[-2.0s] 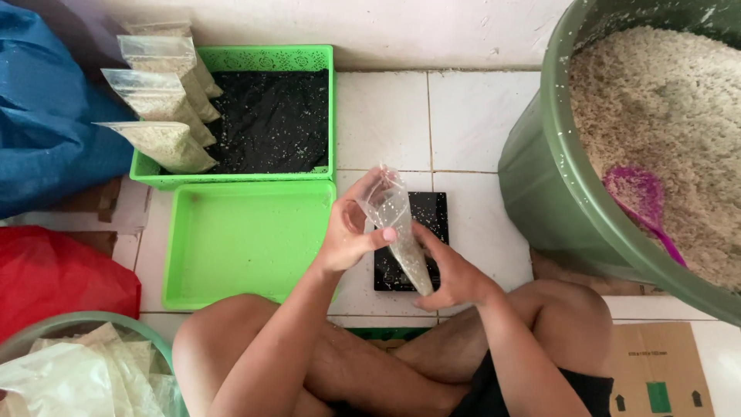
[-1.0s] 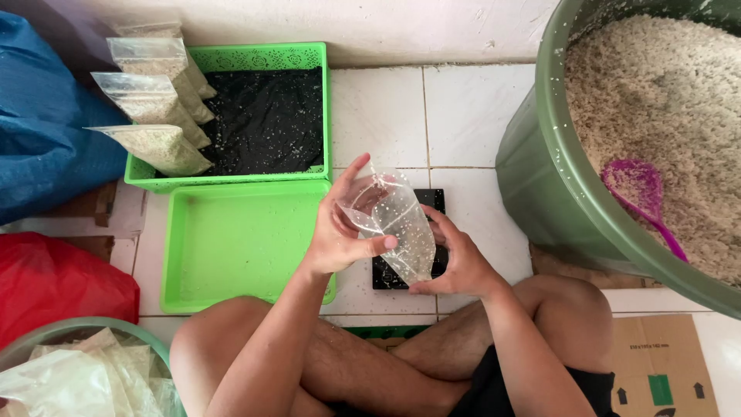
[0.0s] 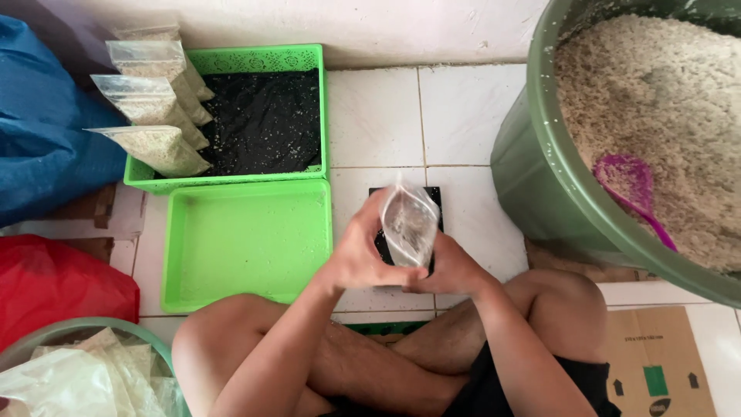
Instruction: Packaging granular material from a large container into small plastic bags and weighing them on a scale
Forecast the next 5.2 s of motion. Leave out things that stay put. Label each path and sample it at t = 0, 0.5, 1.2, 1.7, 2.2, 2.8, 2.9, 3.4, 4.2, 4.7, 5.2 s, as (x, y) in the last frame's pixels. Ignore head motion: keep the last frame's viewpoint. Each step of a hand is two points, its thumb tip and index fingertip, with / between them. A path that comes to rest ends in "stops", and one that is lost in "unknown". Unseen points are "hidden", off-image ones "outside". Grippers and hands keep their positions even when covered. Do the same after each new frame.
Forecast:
clear plastic zip bag: (409, 227) (450, 234) (711, 118) (689, 120) (695, 115) (702, 109) (702, 109) (699, 116) (702, 119) (710, 120) (703, 125)
magenta plastic scoop: (630, 189) (630, 189) (638, 192) (718, 136) outside (721, 81) (725, 114) outside (712, 189) outside outside
left hand: (427, 278)/(412, 192) (477, 289)/(449, 179) (718, 187)/(715, 65) (700, 182)/(677, 71) (716, 175)/(682, 64) (726, 171)/(686, 62) (725, 172)/(687, 62) (703, 181)/(682, 61) (710, 183)/(666, 42) (703, 179)/(672, 46) (698, 174)/(668, 48)
right hand: (402, 286)/(404, 228) (679, 209)/(690, 190) (645, 226)/(651, 219) outside/(730, 165) outside (722, 123)/(730, 101) (740, 126)/outside outside (731, 200)/outside outside outside

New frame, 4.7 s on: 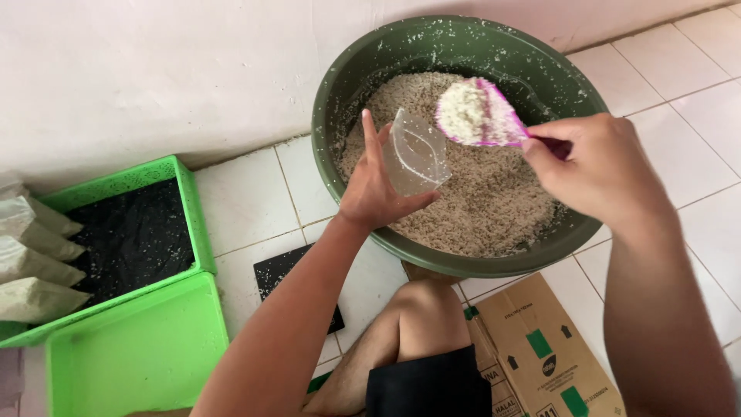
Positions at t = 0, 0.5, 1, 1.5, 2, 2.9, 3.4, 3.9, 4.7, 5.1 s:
magenta plastic scoop: (484, 116) (440, 136) (499, 160) (468, 208) (498, 132) (489, 105) (454, 193) (482, 155) (496, 108) (458, 202)
right hand: (536, 150)/(522, 136) (493, 165)/(488, 160) (537, 184)/(540, 187) (501, 208)/(511, 221) (546, 167)/(539, 151) (530, 147)/(533, 128) (472, 193)/(487, 208) (514, 186)/(504, 180) (553, 143)/(543, 129) (486, 210)/(499, 221)

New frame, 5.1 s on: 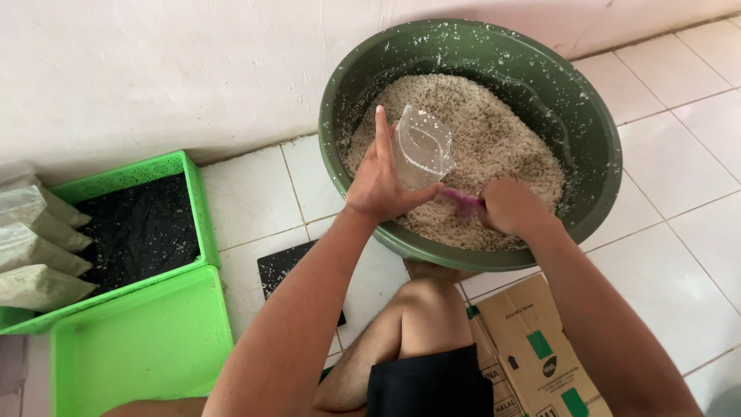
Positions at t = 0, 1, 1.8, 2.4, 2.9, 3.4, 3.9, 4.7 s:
magenta plastic scoop: (462, 199) (457, 126) (463, 196) (491, 171) (473, 116) (491, 121) (457, 192) (465, 117)
right hand: (488, 208)/(501, 219) (505, 158)/(490, 147) (474, 200)/(498, 214) (527, 190)/(522, 186) (518, 154)/(505, 133) (525, 149)/(529, 153) (477, 191)/(495, 208) (511, 156)/(500, 131)

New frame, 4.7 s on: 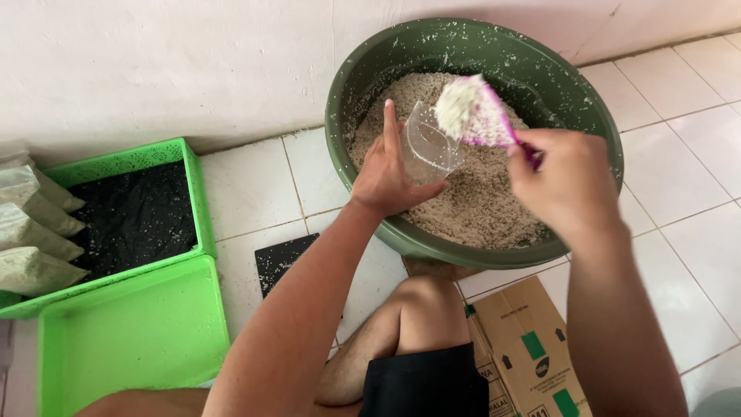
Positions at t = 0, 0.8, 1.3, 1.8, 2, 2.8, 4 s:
magenta plastic scoop: (477, 114) (480, 212) (493, 177) (475, 107) (470, 114) (470, 191) (489, 181)
right hand: (522, 154)/(511, 129) (492, 211)/(515, 230) (530, 200)/(524, 196) (524, 149)/(508, 133) (517, 148)/(511, 141) (496, 199)/(505, 213) (515, 200)/(515, 202)

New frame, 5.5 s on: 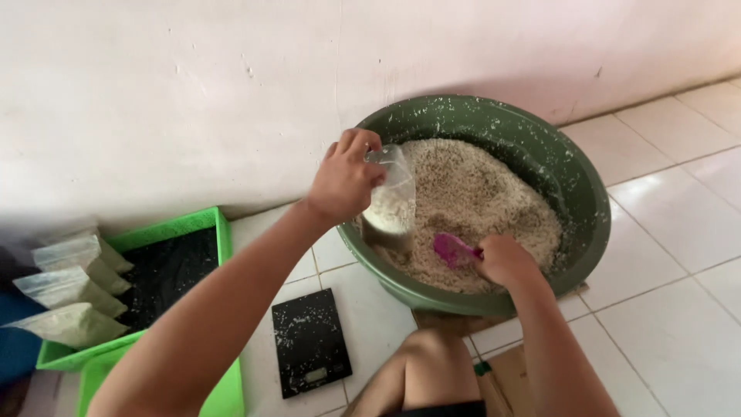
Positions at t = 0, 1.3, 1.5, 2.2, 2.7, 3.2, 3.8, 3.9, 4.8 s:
clear plastic zip bag: (389, 199) (285, 328) (282, 334) (288, 330) (285, 333) (290, 331) (281, 328) stops
left hand: (382, 182)/(376, 180) (267, 340)/(278, 339) (278, 350)/(281, 346) (252, 343)/(256, 336) (253, 351)/(256, 340) (259, 367)/(259, 356) (252, 367)/(249, 356) (254, 365)/(250, 354) (262, 365)/(256, 356)
right hand: (478, 254)/(486, 268) (450, 231)/(444, 236) (334, 319)/(323, 309) (314, 325)/(308, 327) (307, 332)/(299, 321) (313, 336)/(306, 314) (452, 211)/(449, 196) (473, 222)/(490, 213) (473, 257)/(482, 269)

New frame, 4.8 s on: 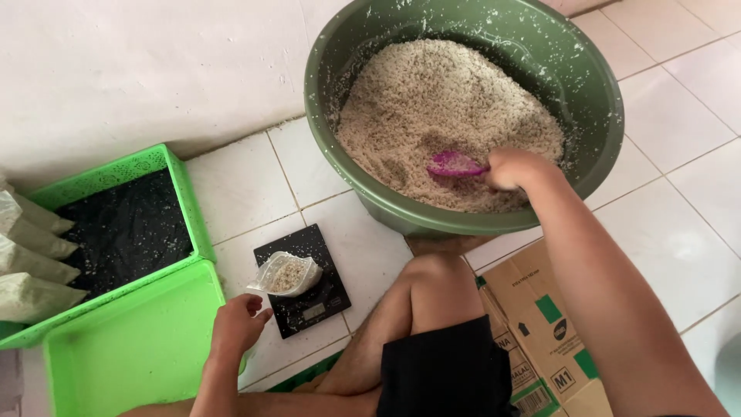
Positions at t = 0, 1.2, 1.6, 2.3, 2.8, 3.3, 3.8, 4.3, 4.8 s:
clear plastic zip bag: (286, 275) (286, 275) (286, 275) (282, 274) (273, 282) stops
magenta plastic scoop: (457, 166) (432, 143) (443, 141) (321, 217) (280, 264) (369, 109) (423, 136) (438, 139) (434, 135)
left hand: (267, 314)/(258, 306) (271, 317)/(258, 294) (271, 317)/(260, 293) (274, 314)/(263, 287) (279, 312)/(261, 287) (265, 313)/(252, 289) (255, 311)/(238, 291) stops
right hand: (488, 181)/(497, 193) (462, 150)/(461, 155) (473, 148)/(472, 150) (368, 239)/(368, 237) (326, 262)/(313, 256) (417, 144)/(414, 131) (455, 145)/(456, 159) (465, 144)/(468, 145) (465, 144)/(468, 150)

